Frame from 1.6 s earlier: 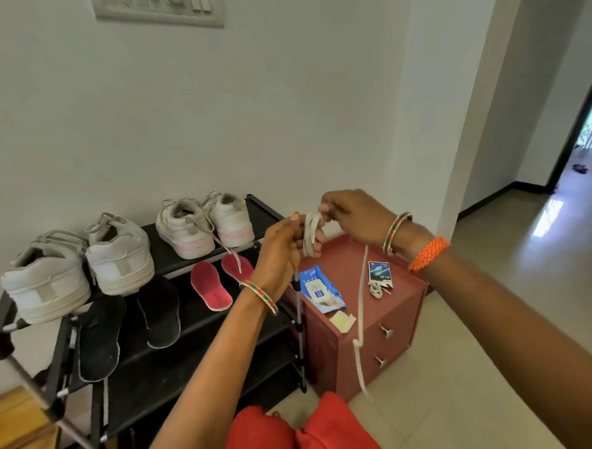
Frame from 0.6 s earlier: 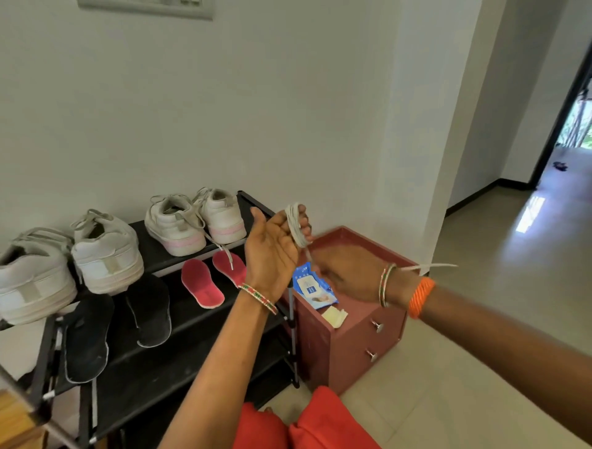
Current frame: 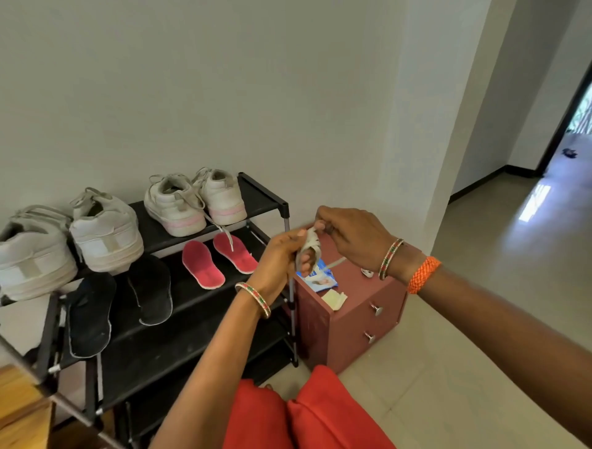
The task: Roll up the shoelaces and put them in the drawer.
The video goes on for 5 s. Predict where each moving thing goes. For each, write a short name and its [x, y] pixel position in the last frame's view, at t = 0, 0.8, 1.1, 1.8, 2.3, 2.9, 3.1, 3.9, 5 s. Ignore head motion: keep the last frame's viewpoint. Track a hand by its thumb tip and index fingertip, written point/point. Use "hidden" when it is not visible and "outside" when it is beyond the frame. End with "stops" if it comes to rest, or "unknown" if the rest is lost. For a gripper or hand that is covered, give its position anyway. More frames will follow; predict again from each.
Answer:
white shoelace: [310, 248] [319, 248] [342, 274] [347, 273] [348, 277] [352, 278] stops
reddish-brown drawer: [370, 308] [370, 308] [370, 308] [370, 308] [370, 308] [370, 308] [372, 260] [402, 286] [398, 319]
left hand: [304, 230]/[321, 239] [310, 235]/[328, 234] [336, 264]/[346, 264] [342, 266]/[347, 268] [335, 265]/[342, 263] [349, 291]/[360, 285] [352, 293]/[362, 287] [371, 318]/[382, 317] [351, 272]/[343, 267]
right hand: [329, 225]/[323, 229] [323, 233]/[317, 230] [344, 260]/[334, 259] [349, 271]/[348, 271] [355, 277]/[351, 273] [377, 323]/[376, 312] [375, 322]/[375, 315] [387, 345]/[395, 346] [369, 263]/[375, 269]

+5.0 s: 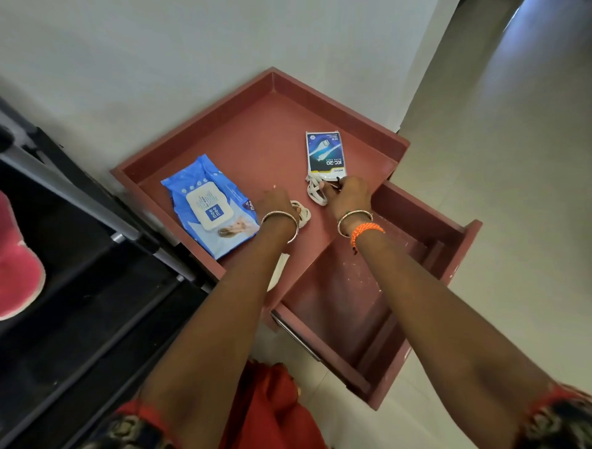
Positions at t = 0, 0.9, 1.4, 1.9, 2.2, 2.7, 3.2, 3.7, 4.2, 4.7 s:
white shoelace: [300, 214] [360, 253] [354, 259] [339, 250] [338, 252] stops
white shoelace: [317, 191] [385, 245] [376, 239] stops
small blue cable box: [326, 155] [326, 155] [326, 155] [326, 155] [326, 155] [325, 153] [357, 253] [324, 299] [319, 315] [337, 335]
left hand: [292, 202]/[278, 194] [348, 246]/[347, 255] [344, 252]/[342, 251] [339, 248]/[333, 234] [347, 243]/[359, 232] [262, 186]/[273, 171] [305, 257]/[330, 243] [298, 287]/[320, 274] [299, 284]/[319, 272] [303, 295]/[326, 285]
right hand: [322, 182]/[334, 188] [383, 240]/[403, 252] [379, 236]/[387, 243] [381, 228]/[384, 242] [381, 192]/[381, 189] [306, 165]/[338, 145] [345, 279]/[373, 257] [332, 300]/[328, 279] [319, 328]/[323, 288] [391, 306]/[413, 285]

